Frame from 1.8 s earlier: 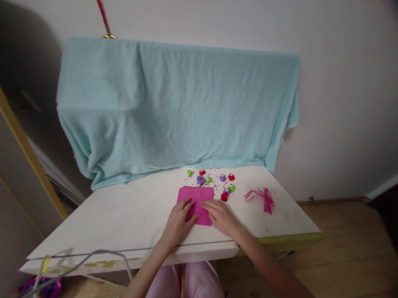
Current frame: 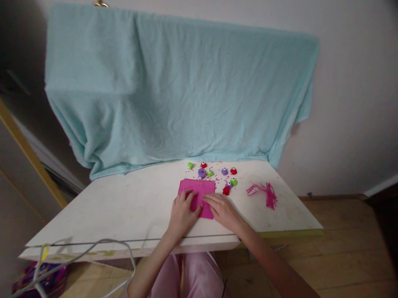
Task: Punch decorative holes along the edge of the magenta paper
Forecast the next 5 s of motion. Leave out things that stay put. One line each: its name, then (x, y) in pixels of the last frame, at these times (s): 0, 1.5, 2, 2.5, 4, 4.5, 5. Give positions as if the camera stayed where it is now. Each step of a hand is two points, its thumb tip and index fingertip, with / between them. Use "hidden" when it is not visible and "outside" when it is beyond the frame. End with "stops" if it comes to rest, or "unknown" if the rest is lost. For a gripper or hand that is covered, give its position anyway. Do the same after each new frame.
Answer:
left hand: (201, 204)/(199, 193) (184, 207)/(188, 205) (188, 213)/(186, 212) (189, 209)/(186, 210) (188, 215)/(197, 212) (176, 220)/(188, 212) (170, 222)/(184, 213)

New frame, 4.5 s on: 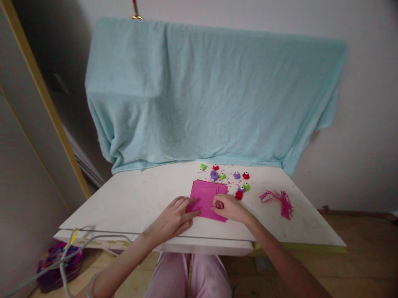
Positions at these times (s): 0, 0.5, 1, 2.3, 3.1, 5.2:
left hand: (191, 219)/(203, 213) (186, 221)/(199, 213) (186, 222)/(198, 213) (185, 223)/(196, 212) (198, 226)/(205, 214) (181, 219)/(184, 212)
right hand: (215, 209)/(217, 209) (215, 209)/(216, 209) (215, 209)/(217, 209) (217, 216)/(209, 214) (226, 218)/(219, 216) unknown

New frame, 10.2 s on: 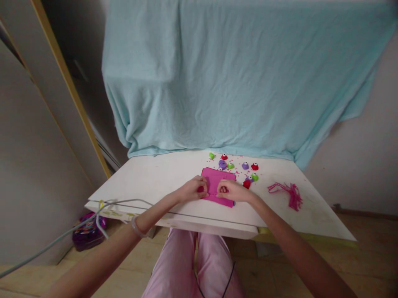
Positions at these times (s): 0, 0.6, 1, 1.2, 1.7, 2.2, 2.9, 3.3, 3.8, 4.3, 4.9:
left hand: (208, 195)/(207, 194) (208, 193)/(207, 194) (213, 194)/(208, 192) (213, 193)/(209, 192) (213, 194)/(208, 192) (209, 195)/(207, 186) (201, 184)/(203, 183) (212, 193)/(205, 187) stops
right hand: (218, 195)/(220, 194) (219, 195)/(218, 195) (219, 195)/(218, 195) (219, 195)/(218, 194) (219, 196)/(218, 194) (219, 196)/(219, 195) (219, 196)/(218, 195) (220, 196)/(219, 194) (218, 194)/(215, 184) (228, 205)/(220, 199) (228, 206)/(217, 197)

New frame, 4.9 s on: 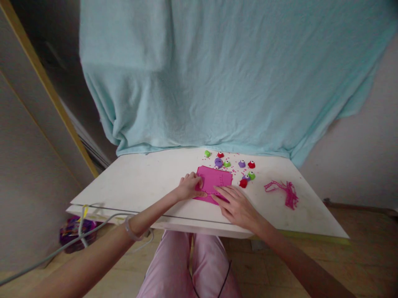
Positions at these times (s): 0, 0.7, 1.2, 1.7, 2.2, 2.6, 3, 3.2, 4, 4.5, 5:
left hand: (207, 195)/(201, 187) (206, 195)/(200, 187) (211, 203)/(221, 197) (191, 211)/(206, 197) (182, 209)/(200, 197) (182, 208)/(199, 196) (192, 207)/(204, 196) (211, 209)/(220, 196) (187, 209)/(195, 199) (195, 190)/(199, 184) (195, 192)/(199, 184)
right hand: (224, 207)/(213, 198) (232, 208)/(223, 197) (230, 210)/(223, 199) (231, 211)/(223, 198) (213, 207)/(205, 199) (223, 207)/(213, 199) (230, 209)/(220, 198) (230, 209)/(220, 198) (230, 208)/(220, 200) (205, 198)/(203, 189) (197, 197)/(196, 195)

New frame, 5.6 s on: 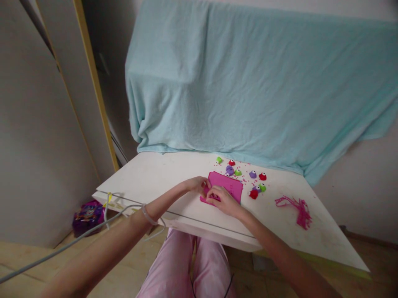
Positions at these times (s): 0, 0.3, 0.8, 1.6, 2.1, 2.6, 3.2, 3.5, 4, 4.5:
right hand: (208, 200)/(209, 199) (209, 199)/(209, 200) (214, 203)/(214, 205) (214, 201)/(213, 201) (225, 208)/(223, 206) (223, 203)/(220, 203) (227, 205)/(224, 201) (225, 204)/(222, 203) (233, 208)/(230, 208) (231, 206)/(227, 206)

